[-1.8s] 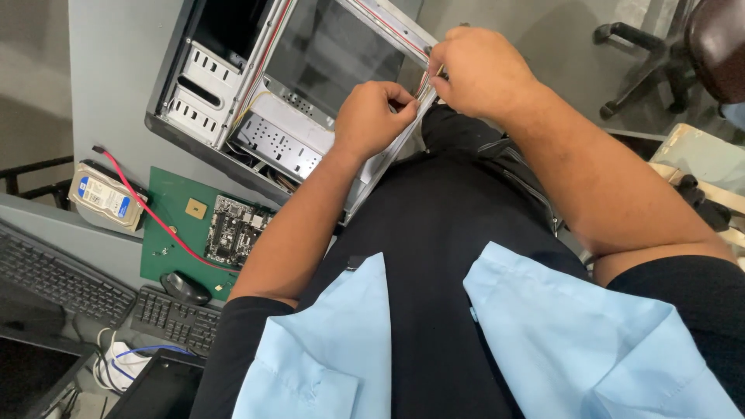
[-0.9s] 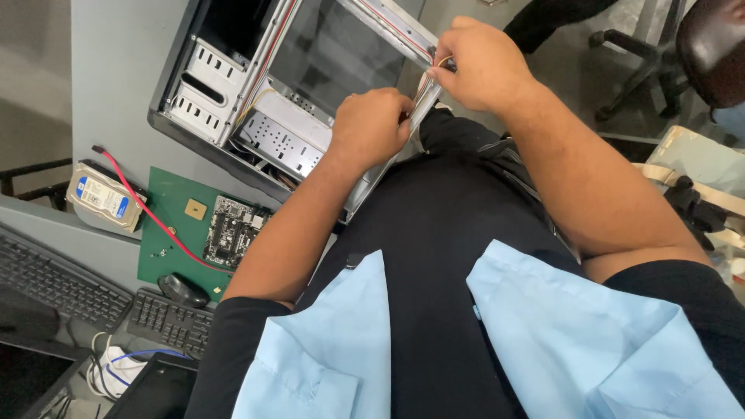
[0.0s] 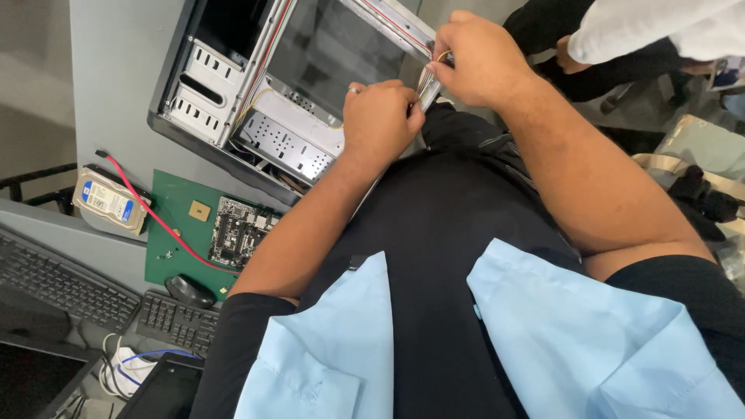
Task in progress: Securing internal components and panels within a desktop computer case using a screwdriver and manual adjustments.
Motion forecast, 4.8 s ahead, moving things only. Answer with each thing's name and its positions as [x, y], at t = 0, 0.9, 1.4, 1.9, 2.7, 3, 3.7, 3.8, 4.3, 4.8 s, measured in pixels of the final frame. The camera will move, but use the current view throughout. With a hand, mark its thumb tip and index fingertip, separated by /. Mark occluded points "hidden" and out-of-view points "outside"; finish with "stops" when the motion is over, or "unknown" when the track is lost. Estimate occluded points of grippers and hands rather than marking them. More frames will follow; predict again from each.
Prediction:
left hand: [405, 104]/[407, 124] [400, 119]/[393, 137] [416, 97]/[410, 112] [391, 137]/[391, 144] [392, 134]/[397, 140] [389, 134]/[396, 142] [393, 127]/[393, 142] [394, 127]/[393, 143] [392, 126]/[389, 142] [401, 108]/[402, 125]

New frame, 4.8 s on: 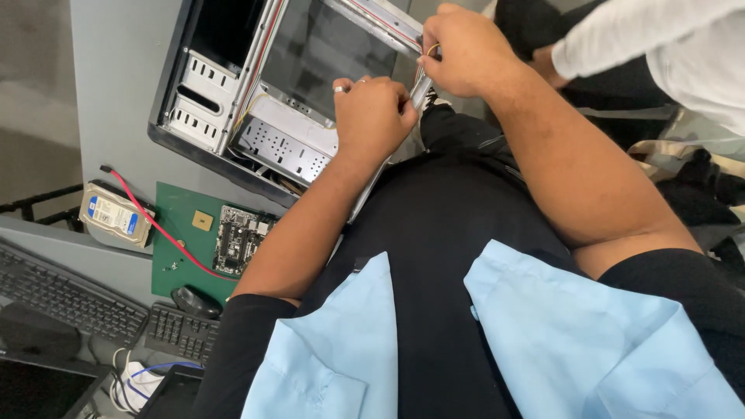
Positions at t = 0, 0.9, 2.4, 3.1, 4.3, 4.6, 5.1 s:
thin yellow and red wire bundle: [421, 68] [424, 56] [422, 66] [417, 61] [404, 43] [407, 43] [393, 57]
left hand: [395, 105]/[397, 122] [413, 92]/[416, 93] [414, 71]/[428, 67] [397, 35]/[412, 52] [390, 41]/[395, 44] [397, 36]/[389, 37] [376, 53]/[377, 56]
right hand: [421, 59]/[434, 59] [425, 35]/[428, 34] [451, 54]/[445, 49] [471, 87]/[466, 90] [460, 72]/[452, 81] [463, 53]/[455, 61] [420, 81]/[413, 64]

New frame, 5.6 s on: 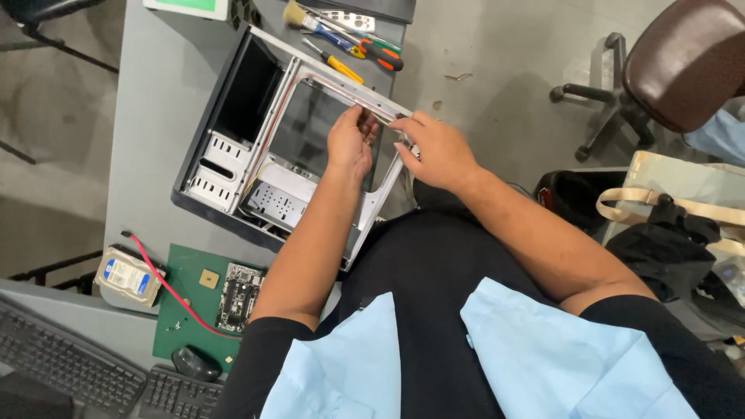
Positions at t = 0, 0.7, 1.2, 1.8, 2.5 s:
left hand: [361, 105]/[362, 109] [276, 136]/[290, 123] [274, 217]/[236, 203] [286, 219]/[244, 219] [295, 225]/[272, 239]
right hand: [399, 147]/[391, 128] [451, 138]/[444, 134] [422, 98]/[425, 104] outside/[409, 1] [355, 24]/[351, 11]

